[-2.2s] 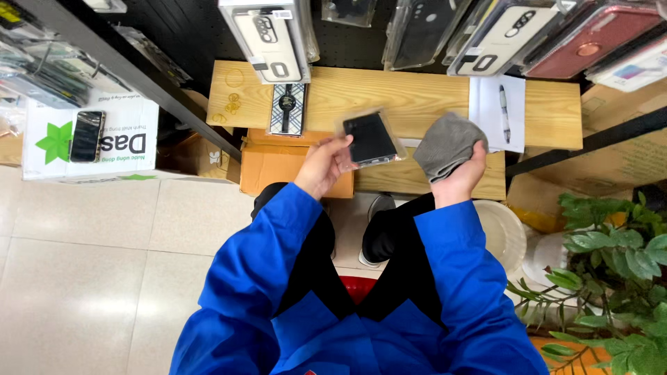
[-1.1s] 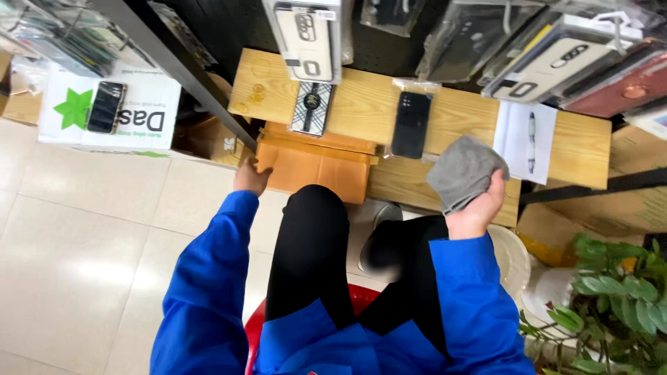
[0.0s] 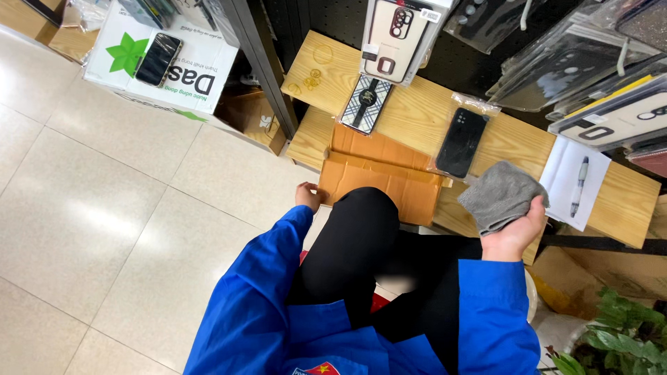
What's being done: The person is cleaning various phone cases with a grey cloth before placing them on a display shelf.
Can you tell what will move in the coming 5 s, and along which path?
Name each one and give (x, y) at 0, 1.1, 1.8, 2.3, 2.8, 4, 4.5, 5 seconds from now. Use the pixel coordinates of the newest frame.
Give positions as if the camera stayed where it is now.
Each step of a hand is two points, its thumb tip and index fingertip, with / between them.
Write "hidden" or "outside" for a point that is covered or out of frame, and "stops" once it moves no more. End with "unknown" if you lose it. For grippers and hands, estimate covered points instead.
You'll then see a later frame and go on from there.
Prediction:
grey cloth: (501, 197) (498, 199) (494, 199) (484, 199) (472, 198) (466, 198) stops
orange cardboard box: (380, 177) (355, 168) (287, 172) (253, 227) (260, 225) (202, 206) (204, 200) (197, 219)
left hand: (326, 195)/(319, 190) (311, 206)/(301, 204) (220, 231)/(227, 224) (215, 307)/(219, 297) (264, 265)/(269, 255) (239, 241)/(218, 243) (238, 236)/(220, 240) (271, 280)/(265, 266)
right hand: (540, 189)/(523, 179) (536, 192)/(519, 182) (532, 196)/(510, 177) (520, 193)/(498, 175) (505, 190)/(482, 173) (496, 190)/(480, 174) (494, 186)/(472, 172) (492, 189)/(472, 172)

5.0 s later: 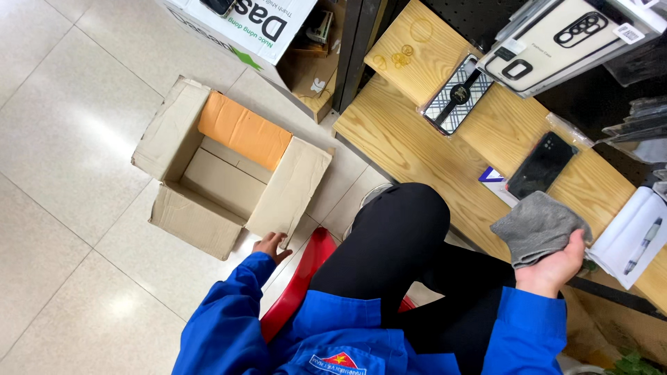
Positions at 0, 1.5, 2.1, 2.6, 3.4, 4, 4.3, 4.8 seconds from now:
grey cloth: (539, 228) (531, 221) (534, 221) (535, 227) (548, 228) (543, 230) (535, 233) (621, 211)
orange cardboard box: (229, 172) (235, 194) (230, 162) (241, 160) (273, 170) stops
plaid phone case with black strap: (459, 95) (459, 95) (459, 95) (459, 95) (444, 89) (442, 91) (423, 136) (523, 224)
left hand: (292, 252)/(287, 235) (287, 224)/(273, 199) (306, 189)/(296, 180) (311, 194)/(298, 174) (434, 104)/(403, 99) (420, 110)/(408, 108) (415, 183)/(408, 127) (518, 252)/(572, 191)
right hand: (577, 230)/(555, 205) (573, 224)/(546, 196) (580, 226)/(548, 194) (582, 232)/(558, 208) (598, 230)/(574, 215) (591, 237)/(568, 217) (565, 237)/(558, 220) (565, 221)/(624, 192)

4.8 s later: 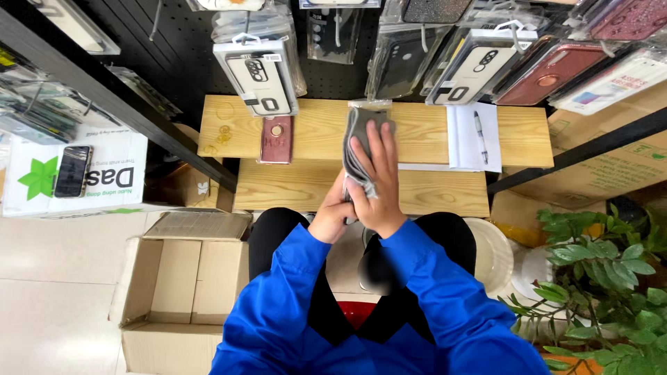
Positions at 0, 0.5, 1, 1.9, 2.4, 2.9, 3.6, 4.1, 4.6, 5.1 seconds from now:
grey cloth: (364, 149) (321, 200) (367, 154) (336, 180) (337, 192) (350, 186) (393, 170) (338, 187) (370, 165) (353, 178)
plaid phone case with black strap: (347, 193) (316, 154) (349, 200) (342, 167) (333, 227) (337, 198) (343, 188) (336, 204) (334, 201) (338, 204)
left hand: (360, 213)/(357, 151) (294, 170)/(296, 143) (342, 191)/(347, 164) (309, 182)/(336, 167) (352, 201)/(354, 187) (348, 196)/(356, 177) (349, 197)/(349, 174) (347, 207)/(355, 198) (342, 194)/(341, 168) (352, 201)/(352, 179)
right hand: (346, 177)/(352, 138) (317, 232)/(306, 203) (360, 186)/(358, 150) (335, 202)/(329, 174) (346, 217)/(330, 183) (358, 196)/(351, 166) (411, 166)/(411, 156) (345, 189)/(335, 168) (374, 181)/(367, 156) (361, 177)/(350, 160)

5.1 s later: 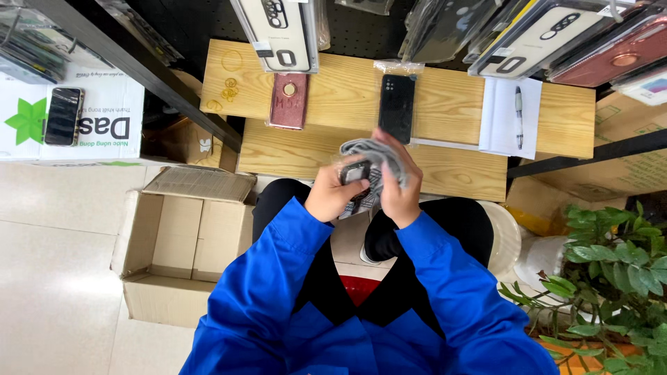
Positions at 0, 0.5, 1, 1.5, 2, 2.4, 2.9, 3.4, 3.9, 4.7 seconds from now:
grey cloth: (377, 158) (360, 164) (370, 193) (369, 187) (386, 192) (344, 195) (386, 157) (329, 225) (396, 162) (351, 198)
plaid phone case with black strap: (356, 185) (337, 179) (341, 174) (336, 169) (335, 153) (339, 157) (359, 193) (334, 167) (357, 193) (347, 191)
left hand: (372, 182)/(374, 157) (339, 164)/(335, 137) (342, 158)/(337, 139) (332, 149)/(327, 138) (317, 141)/(337, 114) (307, 143)/(345, 126) (364, 160)/(375, 144) (325, 139)/(352, 150) (364, 161)/(372, 152) (359, 155)/(370, 162)
right hand: (387, 158)/(376, 137) (358, 181)/(360, 153) (366, 202)/(368, 174) (366, 199)/(372, 166) (399, 190)/(403, 176) (334, 223)/(320, 193) (390, 154)/(387, 127) (322, 252)/(313, 225) (406, 156)/(397, 139) (342, 204)/(345, 186)

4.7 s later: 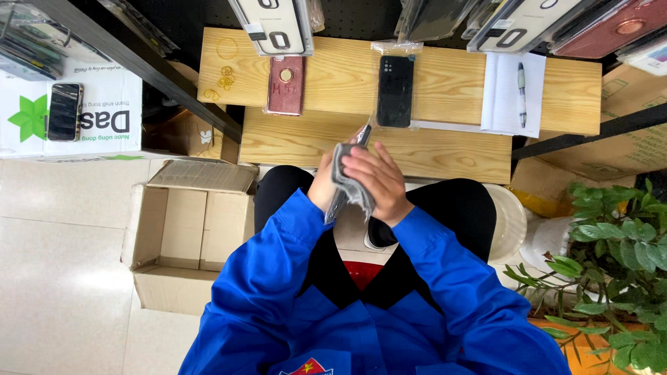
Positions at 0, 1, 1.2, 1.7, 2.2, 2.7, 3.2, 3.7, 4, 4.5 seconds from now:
grey cloth: (350, 180) (336, 193) (369, 160) (379, 174) (382, 171) (352, 161) (387, 131) (395, 155) (370, 162) (420, 138)
plaid phone case with black strap: (347, 175) (344, 151) (354, 190) (345, 130) (347, 120) (345, 117) (367, 167) (326, 117) (336, 126) (386, 160)
left hand: (358, 138)/(369, 145) (338, 134)/(344, 117) (365, 151)/(376, 141) (337, 126)/(315, 105) (336, 130)/(324, 99) (316, 124)/(324, 97) (373, 157)/(373, 123) (323, 128)/(303, 97) (332, 139)/(315, 107) (380, 176)/(382, 137)
right hand: (341, 187)/(343, 169) (330, 204)/(327, 186) (368, 170)/(369, 151) (384, 137)/(380, 135) (389, 142)/(391, 133) (331, 182)/(325, 153) (381, 139)/(387, 103) (397, 165)/(397, 147) (365, 168)/(375, 140) (422, 121)/(411, 123)

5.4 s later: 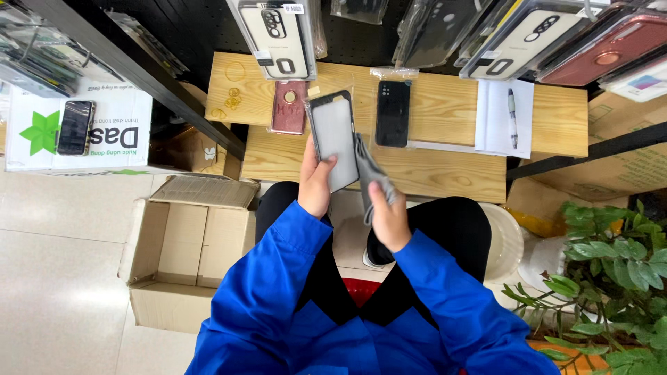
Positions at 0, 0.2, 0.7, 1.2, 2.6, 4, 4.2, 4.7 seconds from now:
grey cloth: (372, 177) (368, 173) (409, 154) (350, 178) (389, 154) (396, 167) (410, 162) (367, 173)
plaid phone case with black strap: (333, 141) (352, 152) (356, 155) (361, 139) (375, 202) (362, 183) (354, 180) (355, 187)
left hand: (335, 154)/(316, 123) (349, 164)/(338, 131) (348, 168)/(343, 137) (302, 155)/(351, 144) (373, 200)/(376, 162) (373, 180)/(373, 155) (362, 169)/(357, 149) (365, 182)/(372, 174)
right hand: (371, 176)/(362, 163) (368, 180)/(374, 154) (424, 160)/(420, 149) (333, 202)/(327, 169) (396, 173)/(395, 144) (404, 153)/(405, 150) (421, 161)/(412, 155) (369, 179)/(366, 156)

